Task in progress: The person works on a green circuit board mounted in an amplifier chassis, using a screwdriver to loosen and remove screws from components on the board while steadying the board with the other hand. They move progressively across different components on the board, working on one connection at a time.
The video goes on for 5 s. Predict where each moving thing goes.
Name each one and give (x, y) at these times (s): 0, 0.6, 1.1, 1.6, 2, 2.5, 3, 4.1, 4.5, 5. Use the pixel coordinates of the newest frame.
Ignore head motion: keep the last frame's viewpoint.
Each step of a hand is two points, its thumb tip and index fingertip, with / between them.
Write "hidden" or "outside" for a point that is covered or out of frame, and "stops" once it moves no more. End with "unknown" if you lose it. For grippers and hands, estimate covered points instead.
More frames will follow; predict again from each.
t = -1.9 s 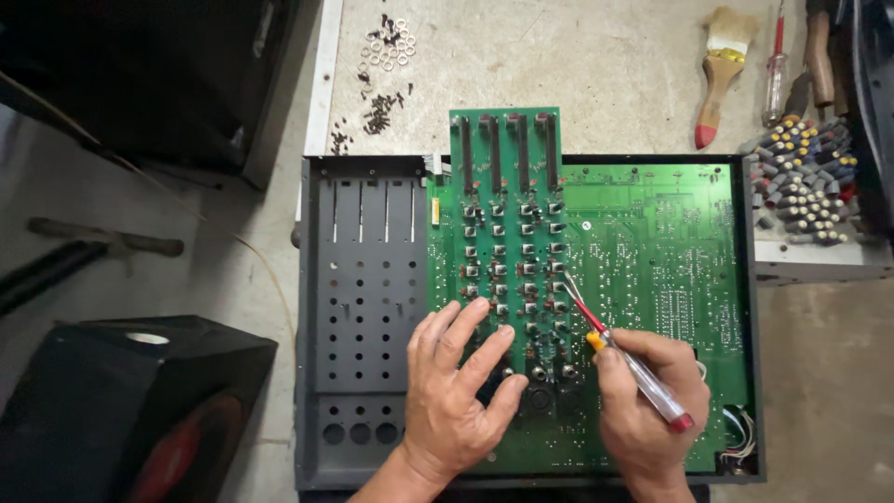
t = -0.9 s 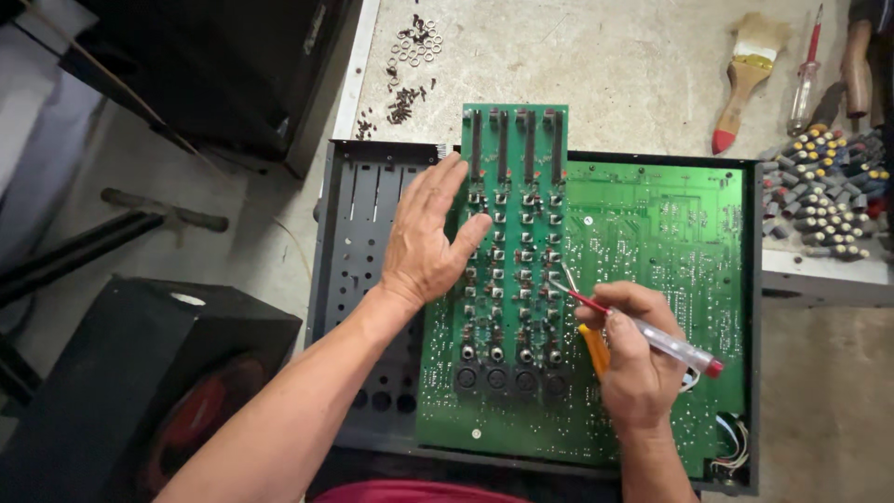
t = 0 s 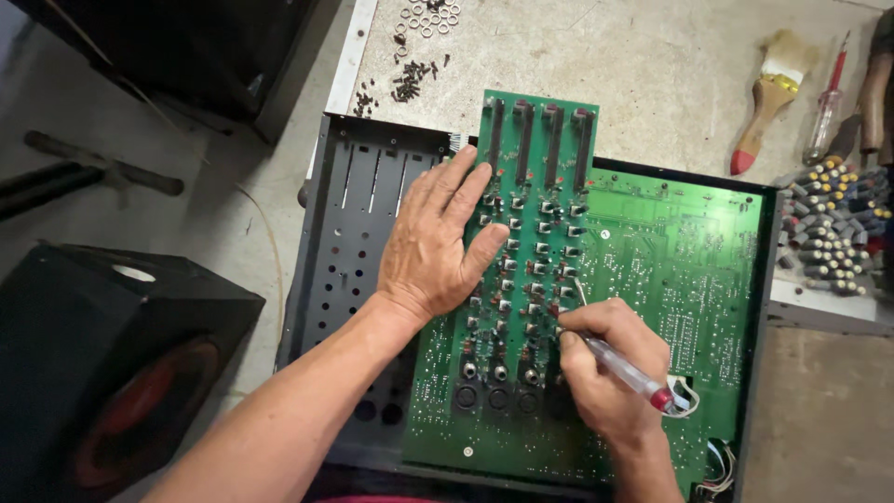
clear-handled screwdriver with red cap and red shaft: (606, 355) (606, 357) (603, 353) (608, 348) (614, 352) (580, 374) (552, 369) (548, 368) (567, 358) (532, 367)
right hand: (570, 331)/(571, 319) (570, 337)/(579, 324) (570, 331)/(576, 321) (573, 327)/(578, 315) (577, 329)/(583, 316) (552, 346)/(568, 335) (535, 348)/(544, 328) (533, 349)/(541, 329) (546, 339)/(549, 319) (517, 346)/(525, 325)

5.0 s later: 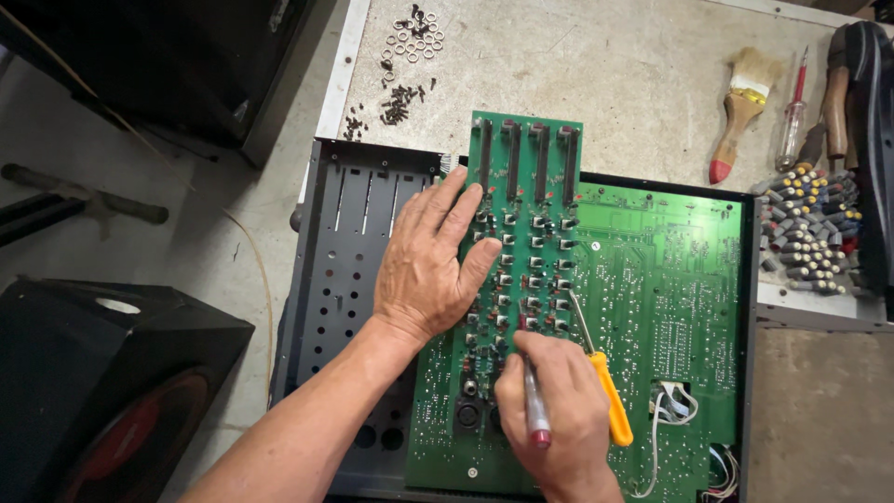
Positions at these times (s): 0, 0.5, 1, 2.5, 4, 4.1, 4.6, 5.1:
clear-handled screwdriver with red cap and red shaft: (531, 380) (546, 372) (570, 381) (543, 381) (509, 379) (532, 393) (537, 376) (526, 377)
left hand: (499, 244)/(473, 187) (499, 242)/(473, 186) (522, 376)/(452, 236) (535, 384)/(457, 264) (505, 362)/(445, 284) (515, 366)/(448, 285) (515, 368)/(453, 288) (507, 366)/(452, 288)
right hand: (514, 360)/(522, 338) (527, 346)/(537, 329) (541, 358)/(561, 343) (533, 392)/(549, 361) (496, 379)/(508, 356) (517, 387)/(529, 367) (522, 374)/(541, 352) (509, 374)/(524, 352)

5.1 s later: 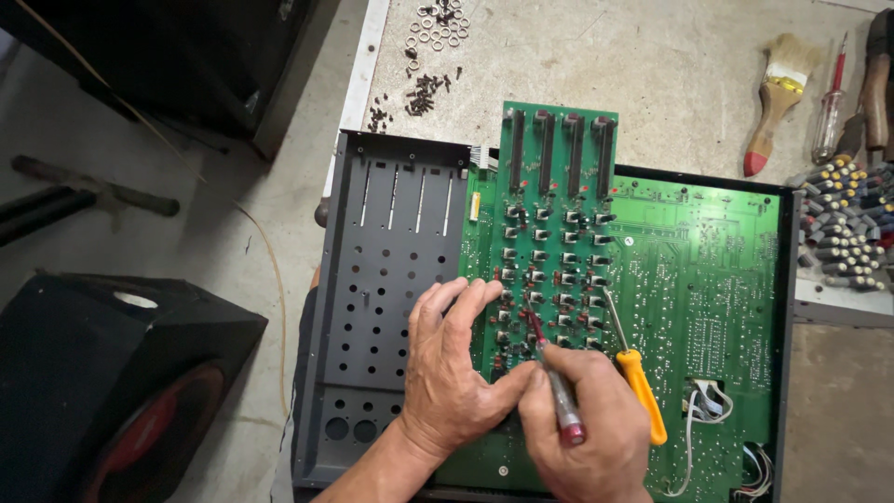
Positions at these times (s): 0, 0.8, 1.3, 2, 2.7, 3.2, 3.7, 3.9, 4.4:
clear-handled screwdriver with red cap and red shaft: (553, 374) (606, 362) (633, 304) (622, 293) (629, 299) (625, 302) (616, 303) (623, 290) (628, 312)
right hand: (536, 371)/(552, 348) (592, 360)/(610, 340) (621, 291)/(628, 287) (602, 276)/(611, 281) (615, 285)/(624, 285) (610, 288)/(619, 288) (596, 286)/(608, 290) (606, 277)/(615, 281) (612, 299)/(621, 297)

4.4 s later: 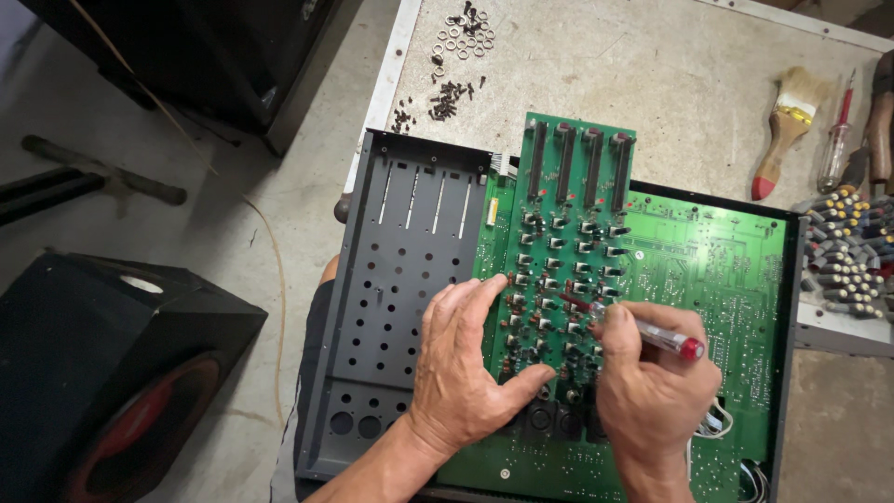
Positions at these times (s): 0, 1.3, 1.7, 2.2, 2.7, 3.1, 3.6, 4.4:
clear-handled screwdriver with red cap and red shaft: (633, 326) (589, 364) (574, 357) (587, 357) (662, 359) (654, 354) (650, 345) (661, 316)
left hand: (546, 372)/(494, 278) (549, 372)/(496, 278) (546, 367)/(496, 277) (550, 370)/(495, 278) (544, 372)/(495, 280) (548, 364)/(500, 274) (558, 356)/(528, 275) (558, 362)/(532, 300)
right hand: (618, 312)/(626, 310) (570, 355)/(587, 341) (558, 349)/(574, 333) (571, 351)/(588, 336) (652, 349)/(667, 338) (637, 341)/(654, 329) (635, 329)/(643, 324) (650, 295)/(650, 300)

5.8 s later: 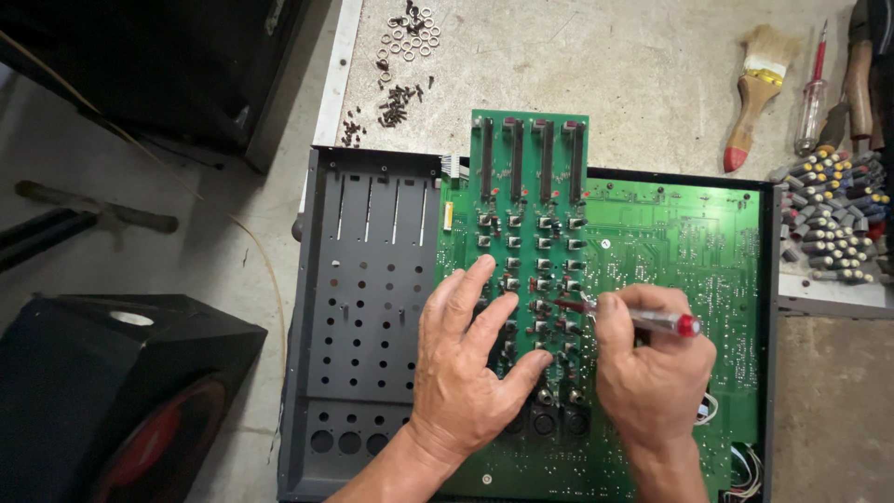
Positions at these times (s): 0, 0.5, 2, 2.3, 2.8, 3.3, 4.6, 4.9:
clear-handled screwdriver with red cap and red shaft: (629, 314) (641, 325) (629, 281) (616, 262) (657, 302) (651, 307) stops
right hand: (610, 297)/(619, 299) (629, 311)/(636, 310) (608, 263)/(617, 271) (588, 246)/(604, 255) (641, 279)/(645, 279) (650, 290)/(645, 291) (645, 281)/(635, 287) (642, 281)/(636, 284)

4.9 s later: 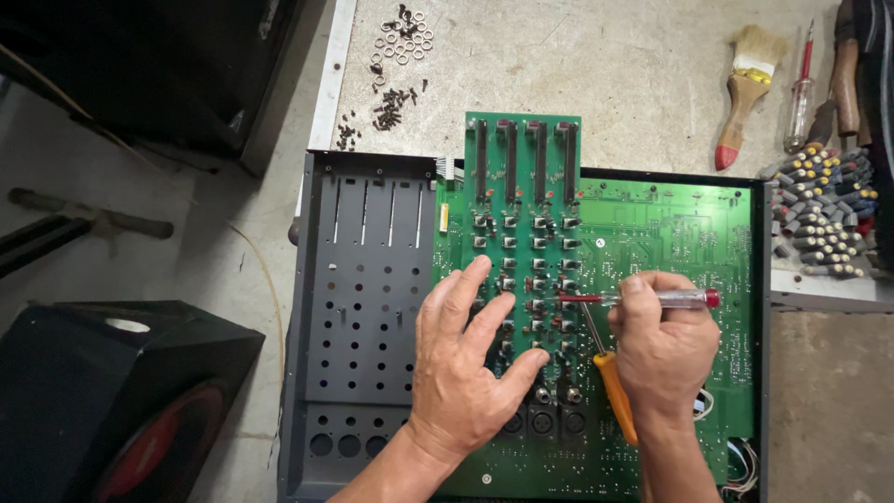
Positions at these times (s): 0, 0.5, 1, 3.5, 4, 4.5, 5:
clear-handled screwdriver with red cap and red shaft: (643, 299) (650, 304) (667, 312) (589, 390) (612, 369) (616, 362) (621, 365)
right hand: (637, 279)/(630, 282) (645, 284)/(640, 286) (659, 294)/(659, 294) (576, 385)/(586, 364) (594, 361)/(609, 346) (590, 350)/(605, 338) (593, 352)/(609, 343)

